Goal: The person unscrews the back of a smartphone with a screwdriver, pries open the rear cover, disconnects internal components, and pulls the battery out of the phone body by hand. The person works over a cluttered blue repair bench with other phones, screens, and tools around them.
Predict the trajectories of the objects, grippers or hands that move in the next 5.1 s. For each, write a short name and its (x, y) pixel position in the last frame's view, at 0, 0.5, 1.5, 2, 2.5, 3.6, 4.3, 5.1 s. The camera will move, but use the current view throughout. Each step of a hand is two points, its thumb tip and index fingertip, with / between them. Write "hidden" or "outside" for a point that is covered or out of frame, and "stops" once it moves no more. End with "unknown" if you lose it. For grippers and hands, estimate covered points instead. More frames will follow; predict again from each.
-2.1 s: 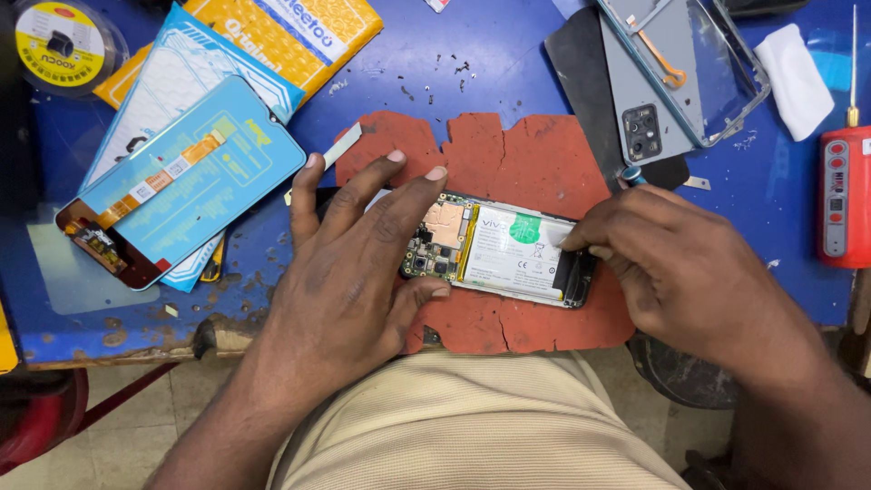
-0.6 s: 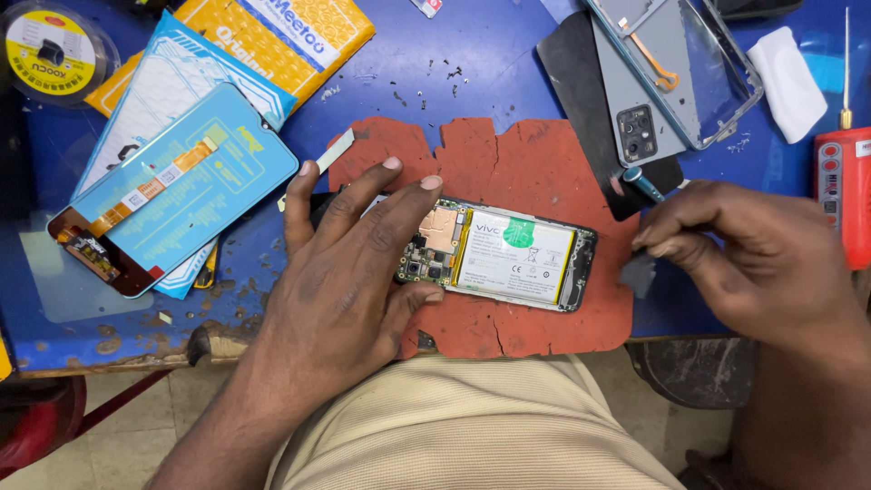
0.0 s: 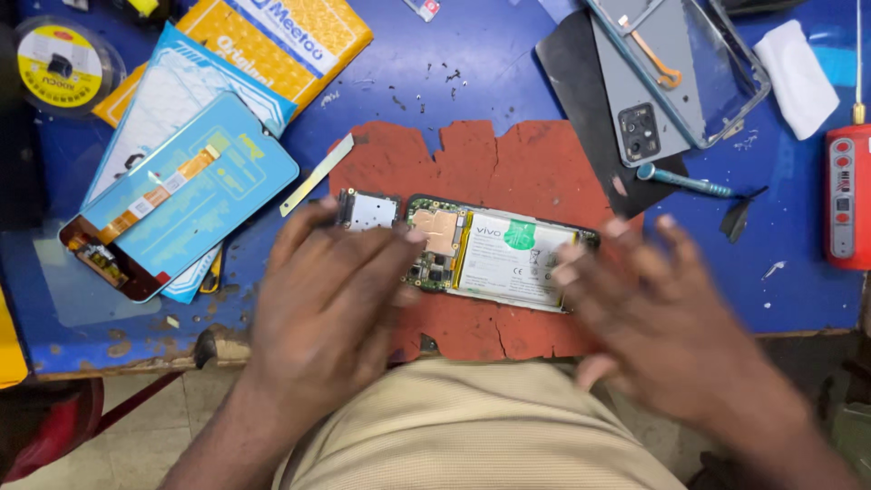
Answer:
opened smartphone body: (501, 255) (501, 255) (487, 250) (477, 249) (477, 250) (476, 247) (478, 248) (515, 253)
left hand: (400, 286)/(414, 234) (361, 263)/(385, 230) (447, 290)/(429, 180) (442, 286)/(426, 178) (448, 276)/(433, 168) (448, 275)/(431, 169) (444, 284)/(436, 181) (523, 235)/(524, 218)
right hand: (587, 346)/(590, 258) (647, 251)/(658, 219) (520, 237)/(520, 207) (489, 213)/(494, 201) (513, 197)/(516, 185) (537, 186)/(547, 176) (537, 195)/(542, 176) (559, 278)/(581, 203)

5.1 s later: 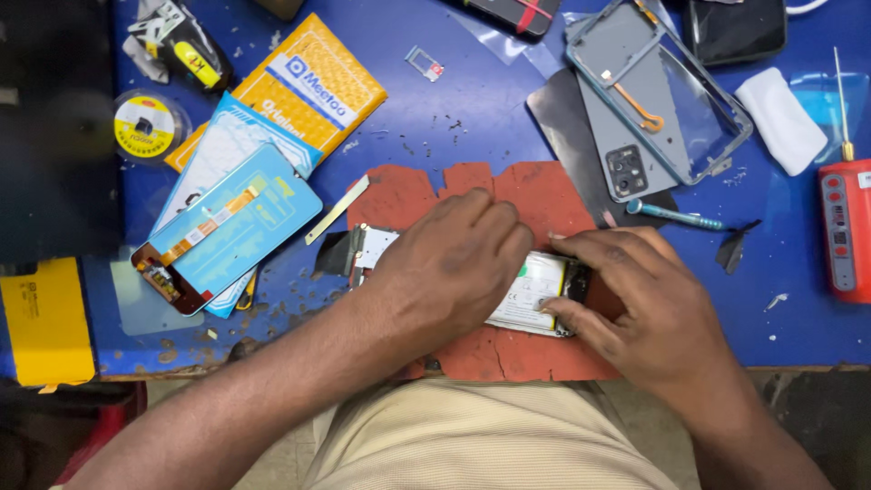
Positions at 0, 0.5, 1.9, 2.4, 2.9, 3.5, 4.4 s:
opened smartphone body: (501, 286) (500, 284) (469, 285) (473, 287) (473, 288) (472, 290) (495, 276)
left hand: (506, 270)/(507, 254) (487, 257)/(501, 237) (467, 330)/(474, 217) (475, 330)/(476, 209) (472, 325)/(471, 210) (472, 328)/(465, 210) (407, 387)/(439, 313)
right hand: (544, 311)/(560, 241) (547, 297)/(561, 240) (518, 269)/(509, 241) (530, 268)/(525, 242) (528, 259)/(532, 242) (532, 254)/(530, 232) (549, 250)/(550, 251)

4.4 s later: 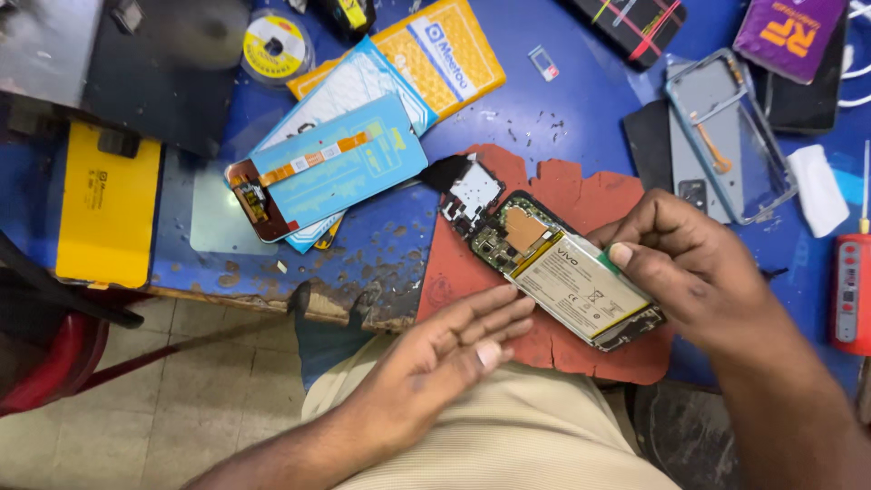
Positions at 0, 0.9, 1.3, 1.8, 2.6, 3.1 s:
opened smartphone body: (565, 269) (506, 262) (508, 273) (508, 276) (494, 242) (494, 234)
white Vivo battery with green pull tab: (581, 286) (510, 288) (506, 300) (506, 302) (474, 338) (546, 304)
left hand: (494, 348)/(518, 290) (445, 220)/(544, 195) (455, 208)/(556, 215) (454, 207)/(557, 220) (419, 230)/(525, 177) (478, 298)/(477, 168)
right hand: (626, 254)/(624, 255) (537, 291)/(577, 289) (538, 309)/(575, 310) (540, 318)/(571, 315) (490, 396)/(527, 385) (546, 329)/(562, 267)

